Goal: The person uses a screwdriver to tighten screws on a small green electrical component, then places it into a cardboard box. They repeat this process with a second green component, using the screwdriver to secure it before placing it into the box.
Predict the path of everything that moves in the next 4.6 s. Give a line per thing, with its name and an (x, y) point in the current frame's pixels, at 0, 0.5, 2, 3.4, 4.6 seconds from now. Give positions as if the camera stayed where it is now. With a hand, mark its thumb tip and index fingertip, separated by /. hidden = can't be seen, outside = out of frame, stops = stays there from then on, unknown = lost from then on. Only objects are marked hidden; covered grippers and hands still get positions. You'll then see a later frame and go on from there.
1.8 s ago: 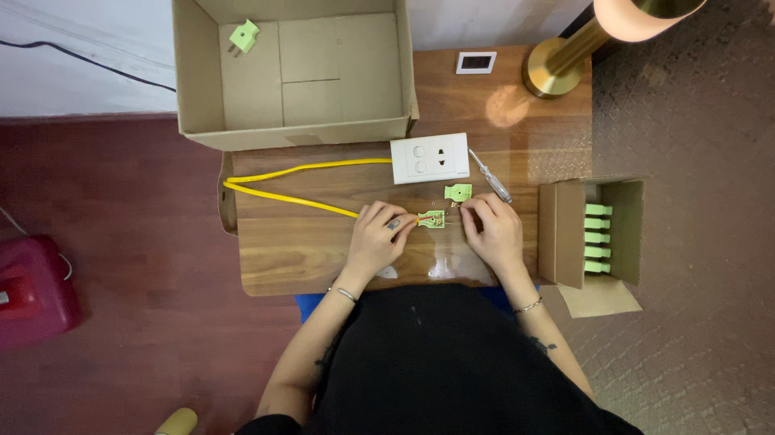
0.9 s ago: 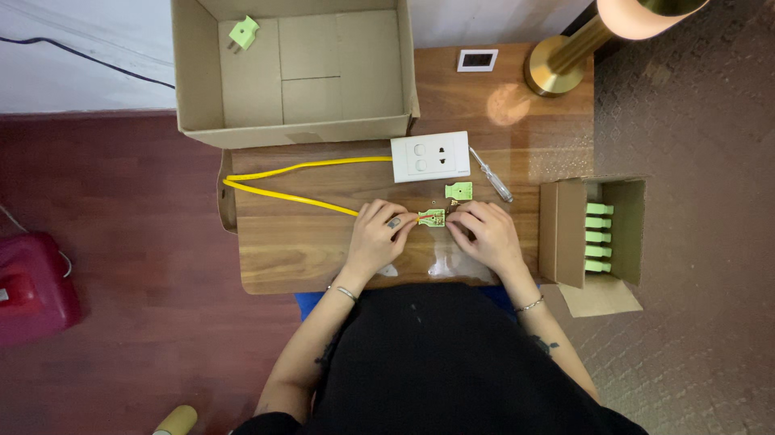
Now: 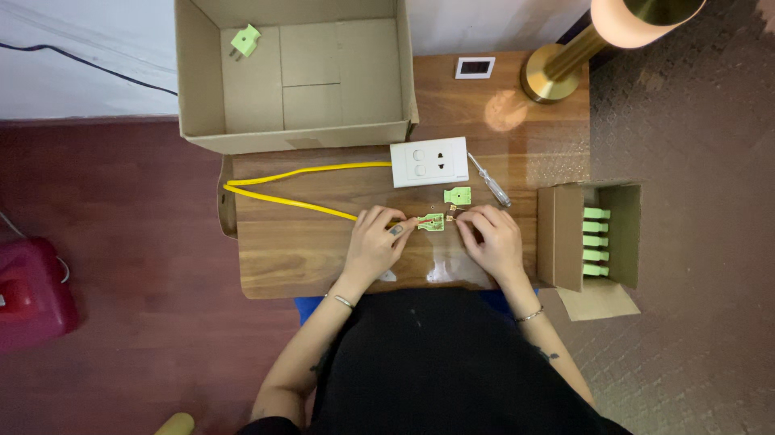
left hand: (410, 227)/(414, 224) (393, 237)/(404, 232) (400, 206)/(410, 202) (425, 231)/(427, 214) (426, 231)/(427, 213)
right hand: (459, 222)/(459, 220) (457, 221)/(457, 216) (443, 231)/(441, 213) (459, 219)/(459, 219) (469, 212)/(468, 209)

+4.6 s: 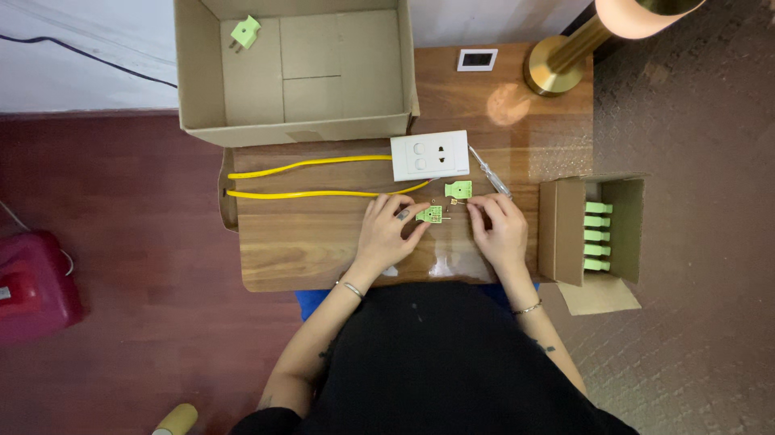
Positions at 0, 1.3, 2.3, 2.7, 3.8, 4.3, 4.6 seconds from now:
green plug cover: (459, 190) (459, 190) (456, 190) (462, 193) (461, 193) (433, 214) (431, 215)
right hand: (470, 206)/(469, 203) (450, 210)/(450, 209) (460, 201)/(458, 192) (468, 198)/(466, 185) (458, 205)/(470, 187) (435, 225)/(436, 204) (433, 224)/(433, 206)

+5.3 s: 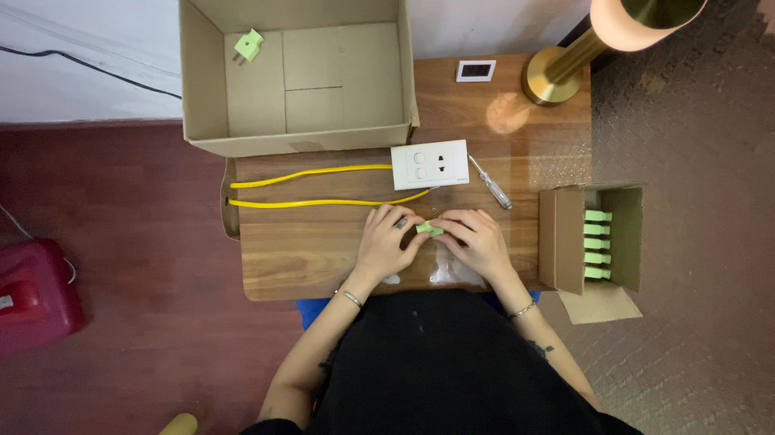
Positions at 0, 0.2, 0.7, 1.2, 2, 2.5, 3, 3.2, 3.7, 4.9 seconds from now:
left hand: (426, 234)/(423, 224) (427, 234)/(423, 227) (428, 240)/(426, 228) (415, 222)/(427, 214) (414, 219)/(414, 218) (414, 219)/(415, 218) (412, 221)/(410, 218) (419, 219)/(417, 217) (431, 228)/(430, 222) (424, 230)/(431, 224)

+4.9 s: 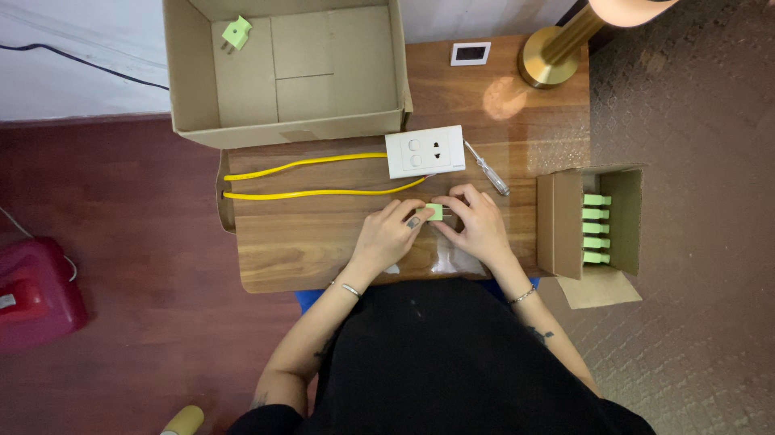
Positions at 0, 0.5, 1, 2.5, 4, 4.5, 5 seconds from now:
left hand: (420, 219)/(427, 213) (421, 215)/(430, 211) (425, 211)/(422, 199) (431, 211)/(429, 203) stops
right hand: (435, 223)/(435, 201) (434, 225)/(437, 200) (452, 203)/(449, 204) (432, 200)/(431, 201) (438, 200)/(436, 202) (431, 205)/(436, 201) (427, 207)/(440, 197)

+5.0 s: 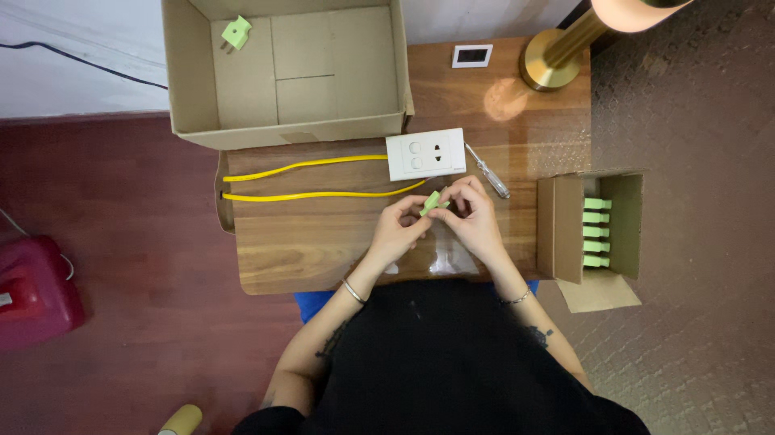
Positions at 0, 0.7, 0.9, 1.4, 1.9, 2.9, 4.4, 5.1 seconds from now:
green plug body: (430, 203) (428, 198) (428, 197) (424, 194) (423, 194) (424, 195) (418, 193) (417, 192)
clear-handled screwdriver: (489, 174) (488, 172) (489, 172) (497, 201) (459, 220) (461, 217) (457, 215) (454, 215)
left hand: (433, 217)/(434, 202) (427, 209)/(427, 199) (426, 208)/(425, 199) (425, 206)/(423, 199) (424, 206)/(421, 198) (423, 207)/(422, 198) (417, 204)/(416, 194) (417, 204)/(416, 194)
right hand: (428, 210)/(441, 200) (487, 183)/(501, 169) (487, 186)/(502, 183) (501, 212)/(509, 203) (465, 232)/(464, 225) (465, 227)/(467, 211) (462, 226)/(462, 205) (455, 226)/(457, 207)

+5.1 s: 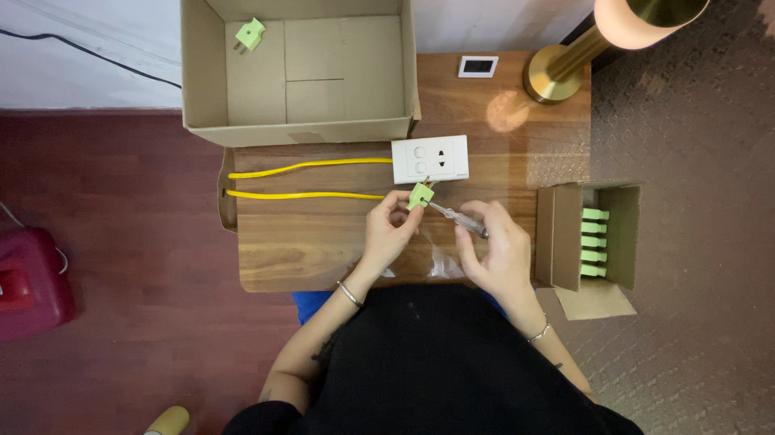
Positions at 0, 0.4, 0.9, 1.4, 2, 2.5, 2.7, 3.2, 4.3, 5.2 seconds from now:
right hand: (458, 228)/(461, 210) (461, 220)/(467, 204) (465, 223)/(469, 217) (464, 228)/(472, 219) (461, 230)/(470, 216) (454, 230)/(460, 217) (459, 230)/(470, 213) (456, 226)/(459, 213) (463, 230)/(467, 221) (473, 219)/(484, 217)

